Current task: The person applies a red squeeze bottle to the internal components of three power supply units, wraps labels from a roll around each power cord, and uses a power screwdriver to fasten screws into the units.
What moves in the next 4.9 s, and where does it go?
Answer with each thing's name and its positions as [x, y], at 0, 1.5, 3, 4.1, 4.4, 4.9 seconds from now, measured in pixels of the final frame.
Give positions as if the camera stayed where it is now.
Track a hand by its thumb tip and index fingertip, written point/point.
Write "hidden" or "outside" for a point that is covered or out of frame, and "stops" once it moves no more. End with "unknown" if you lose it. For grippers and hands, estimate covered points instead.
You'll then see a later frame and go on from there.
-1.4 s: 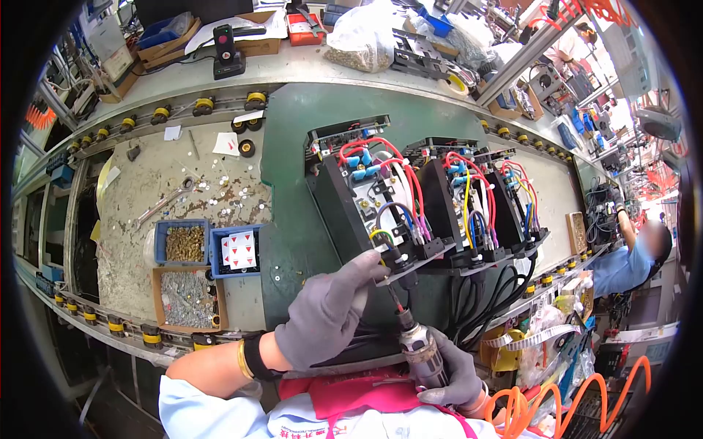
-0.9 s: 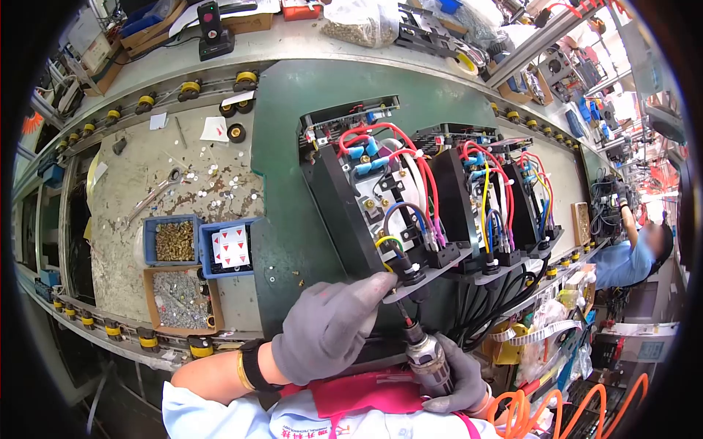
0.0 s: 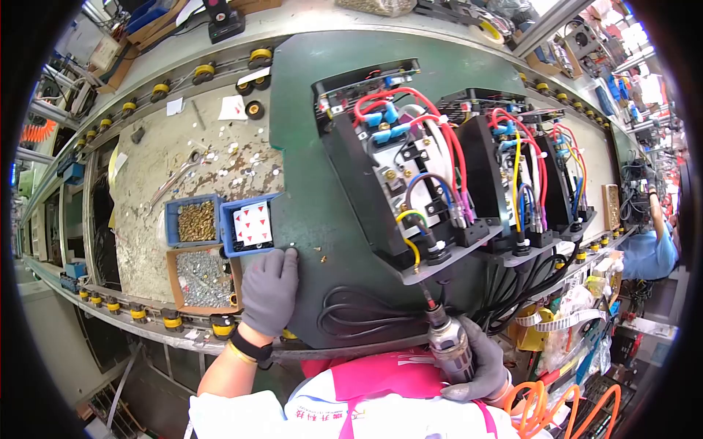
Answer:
left hand: [289, 268]/[291, 253] [400, 266]/[415, 263] [390, 283]/[420, 262] [188, 265]/[181, 252] [208, 283]/[198, 285] [201, 283]/[201, 292]

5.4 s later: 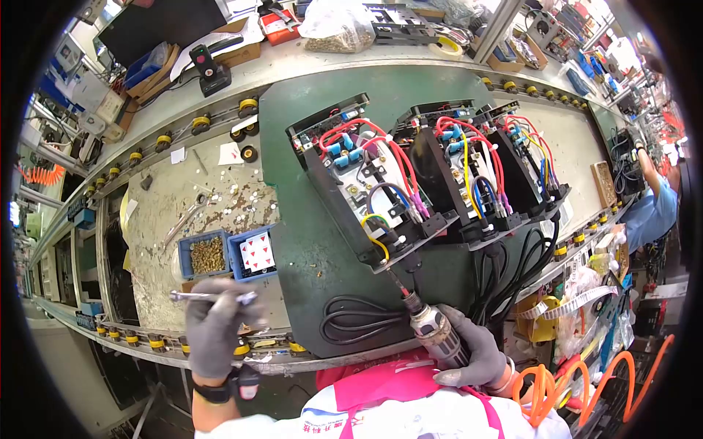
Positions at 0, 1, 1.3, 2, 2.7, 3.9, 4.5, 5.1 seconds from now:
pneumatic power screwdriver: [435, 333] [432, 334] [432, 336] [435, 338] [434, 337] [431, 342] [429, 341] [469, 360]
small silver open-end wrench: [212, 296] [361, 280] [359, 279] [347, 261] [356, 287] [381, 272] [372, 257] [254, 235]
left hand: [232, 296]/[239, 286] [388, 270]/[391, 257] [387, 273]/[390, 257] [388, 267]/[388, 259] [387, 272]/[387, 255] [397, 267]/[396, 262] [396, 261]/[394, 260] [290, 245]/[292, 245]
right hand: [438, 380]/[439, 310] [432, 381]/[439, 310] [431, 385]/[440, 311] [434, 383]/[445, 311] [429, 386]/[441, 313] [426, 387]/[441, 317] [425, 386]/[442, 315] [462, 410]/[474, 337]

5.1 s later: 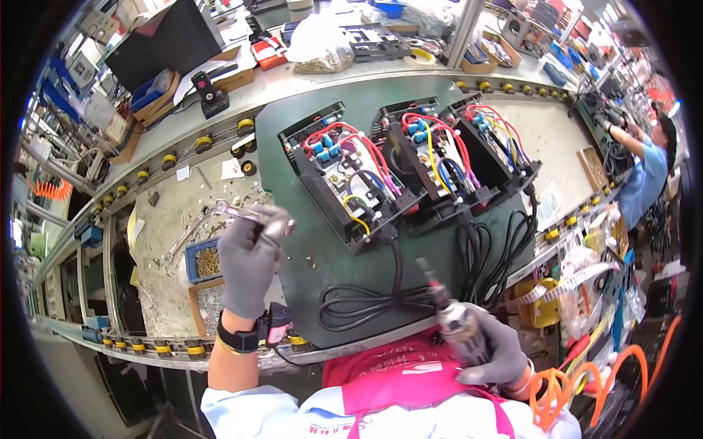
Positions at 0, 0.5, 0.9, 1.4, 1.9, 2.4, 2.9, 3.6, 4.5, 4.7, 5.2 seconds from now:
pneumatic power screwdriver: [459, 328] [446, 306] [441, 298] [447, 302] [474, 332] [488, 340] [498, 337] [514, 315] [510, 307] stops
small silver open-end wrench: [253, 215] [289, 220] stops
black power supply unit with cord: [432, 165] [432, 165] [432, 165] [432, 165] [432, 165] [432, 165] [432, 165] [459, 191] [491, 197] [468, 196] [475, 199]
small brass screw: hidden hidden hidden hidden hidden hidden [459, 279] [483, 259] [471, 252] stops
left hand: [282, 220]/[284, 221] [299, 231]/[285, 242] [301, 270]/[296, 256] [324, 278]/[320, 273] [411, 271]/[414, 266] [458, 281]/[452, 285] [446, 264]/[427, 238] [469, 252]/[468, 243] [477, 239]/[480, 215] [451, 175]/[443, 155] [479, 162]/[465, 150]
right hand: [458, 381]/[461, 307] [441, 342]/[457, 290] [432, 331]/[450, 275] [442, 337]/[456, 281] [478, 377]/[478, 307] [491, 382]/[493, 314] [499, 377]/[506, 312] [513, 354]/[519, 293] [516, 347]/[509, 287] stops

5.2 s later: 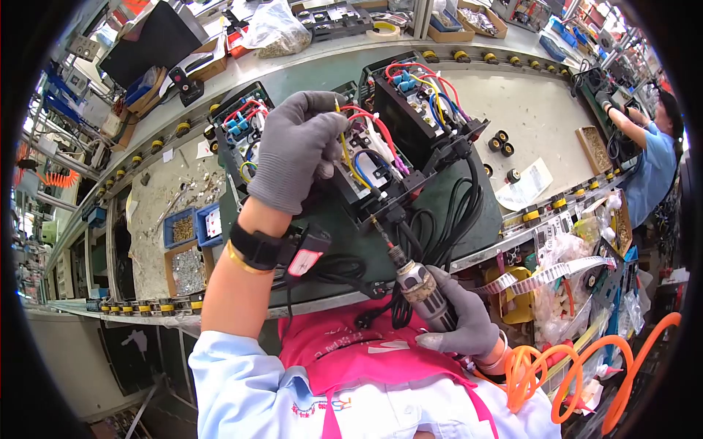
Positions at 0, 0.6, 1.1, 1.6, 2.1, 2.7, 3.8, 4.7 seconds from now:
black power supply unit with cord: [365, 159] [351, 150] [352, 151] [353, 149] [354, 154] stops
left hand: [341, 115]/[340, 106] [369, 218]/[377, 207] [356, 220]/[373, 207] [356, 221]/[377, 201] [354, 237]/[366, 185] [221, 229]/[216, 217] [362, 214]/[370, 203] [344, 220]/[368, 208]
right hand: [420, 342]/[428, 267] [417, 342]/[426, 271] [411, 345]/[423, 279] [410, 346]/[423, 281] [405, 342]/[416, 278] [398, 342]/[419, 276] [410, 347]/[420, 282] [406, 343]/[421, 280]

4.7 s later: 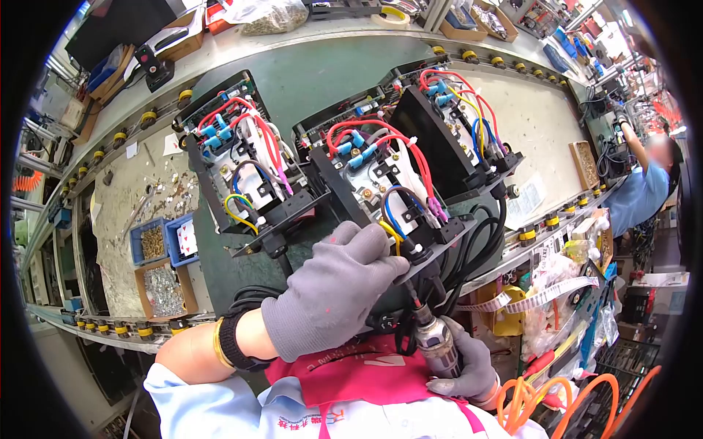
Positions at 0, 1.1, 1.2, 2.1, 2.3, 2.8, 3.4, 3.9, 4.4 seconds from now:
small silver open-end wrench: hidden [212, 199] [211, 199] [370, 281] [382, 286] [362, 282] [351, 280] [350, 300] [358, 295]
left hand: [373, 280]/[404, 269] [221, 217]/[205, 216] [219, 219]/[205, 218] [407, 287]/[409, 269] [410, 290]/[414, 268] [401, 286]/[408, 267] [384, 291]/[403, 268] [399, 292]/[401, 268] [397, 293]/[406, 268]

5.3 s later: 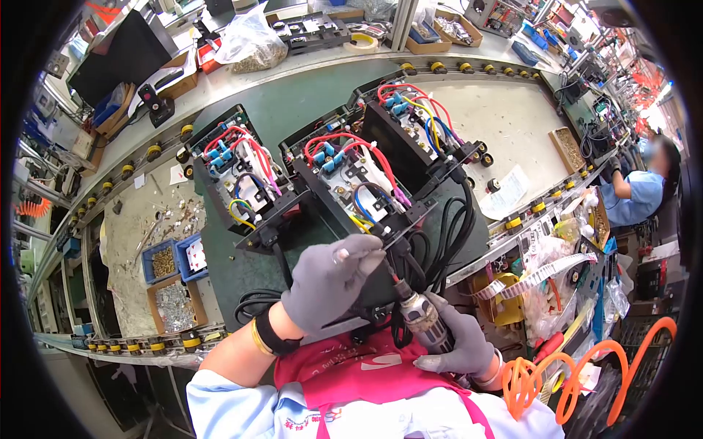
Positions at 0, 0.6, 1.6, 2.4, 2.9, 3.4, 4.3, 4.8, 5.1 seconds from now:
pneumatic power screwdriver: [424, 322] [436, 337] [429, 350] [433, 366] [438, 362] [452, 352] [501, 285] [501, 308] [484, 313]
small silver open-end wrench: [358, 252] [315, 259] stops
black power supply unit with cord: [415, 130] [415, 130] [415, 130] [415, 130] [415, 130] [415, 130] [415, 130] [415, 139] [438, 178]
small brass screw: hidden hidden hidden hidden hidden [402, 289] [477, 188] [482, 230] [455, 246]
left hand: [378, 258]/[378, 246] [220, 274]/[231, 268] [261, 299]/[261, 284] [370, 318]/[384, 314] [389, 310]/[393, 312] [411, 310]/[400, 278] [440, 220]/[429, 179] [433, 193]/[421, 185] [435, 242]/[436, 234]
right hand: [418, 364]/[429, 294] [430, 381]/[437, 310] [436, 400]/[429, 324] [438, 409]/[435, 338] [441, 404]/[440, 336] [453, 397]/[457, 326] [502, 330]/[497, 263] [500, 347]/[497, 281] [483, 352]/[484, 289]

